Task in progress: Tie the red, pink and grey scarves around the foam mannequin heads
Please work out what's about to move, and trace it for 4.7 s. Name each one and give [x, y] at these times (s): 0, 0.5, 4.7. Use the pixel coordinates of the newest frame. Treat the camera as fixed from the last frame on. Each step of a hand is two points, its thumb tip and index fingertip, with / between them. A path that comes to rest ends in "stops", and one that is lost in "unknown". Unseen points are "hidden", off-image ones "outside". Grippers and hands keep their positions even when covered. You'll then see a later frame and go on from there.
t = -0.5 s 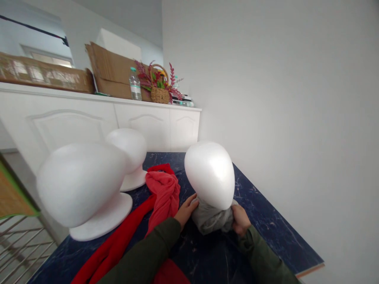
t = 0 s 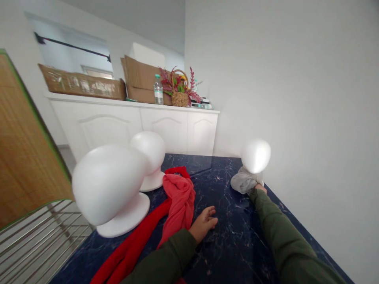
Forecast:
white foam mannequin head: [246, 169] [257, 158] [258, 163]
grey scarf: [239, 201] [244, 182] [255, 192]
pink scarf: [179, 202] [179, 202] [186, 163]
left hand: [218, 219]/[214, 207] [215, 221]/[217, 212] [171, 169]/[170, 164]

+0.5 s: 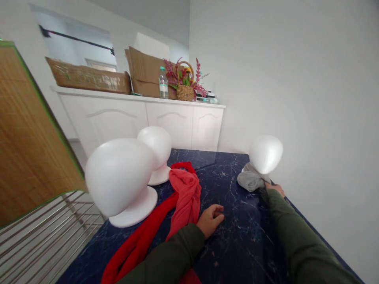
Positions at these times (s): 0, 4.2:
grey scarf: [250, 179] [264, 189]
pink scarf: [187, 197] [192, 158]
left hand: [222, 216]/[223, 208] [179, 164]/[178, 159]
right hand: [263, 179]/[272, 179] [236, 185]/[238, 189]

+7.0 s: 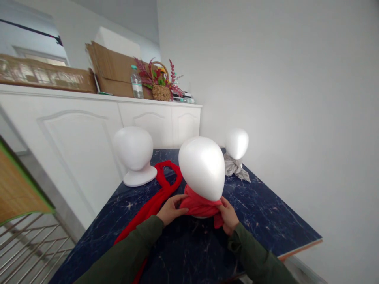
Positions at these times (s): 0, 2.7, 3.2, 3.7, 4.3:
white foam mannequin head: [202, 170] [257, 158] stops
white foam mannequin head: [134, 152] [168, 162] [190, 186] [190, 192] [190, 192]
pink scarf: [201, 207] [249, 184] stops
red scarf: [151, 205] hidden hidden outside [202, 234]
left hand: [189, 210]/[190, 196] [175, 189]/[165, 177] [190, 229]/[176, 204] outside [160, 244]/[175, 229]

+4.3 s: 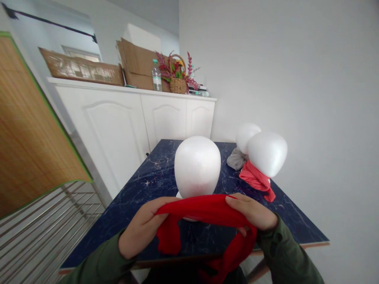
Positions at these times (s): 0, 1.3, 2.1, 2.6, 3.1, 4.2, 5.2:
red scarf: [204, 210] [197, 175] [221, 211] [202, 224] [195, 222] [191, 216] [191, 208]
right hand: [225, 199]/[225, 220] [250, 169]/[244, 149] [218, 196]/[217, 188] [202, 206]/[202, 200] [201, 204]/[204, 203] [191, 226]/[199, 222] [208, 193]/[204, 186]

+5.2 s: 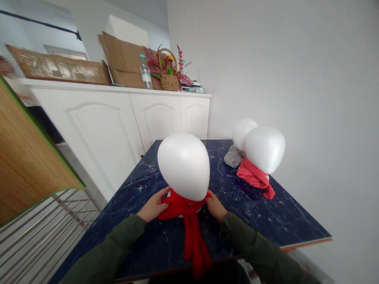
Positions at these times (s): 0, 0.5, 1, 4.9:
white foam mannequin head: [184, 169] [253, 179] [320, 189] hidden
red scarf: [188, 213] [242, 218] [290, 222] hidden
left hand: [169, 206]/[176, 187] [218, 222]/[222, 197] [215, 212]/[217, 203] [242, 221]/[248, 205]

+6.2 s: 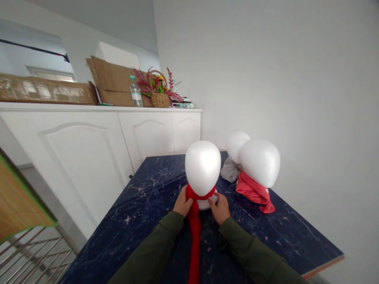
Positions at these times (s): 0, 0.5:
left hand: [190, 200]/[191, 187] [178, 192]/[181, 192]
right hand: [210, 198]/[214, 194] [199, 198]/[201, 207]

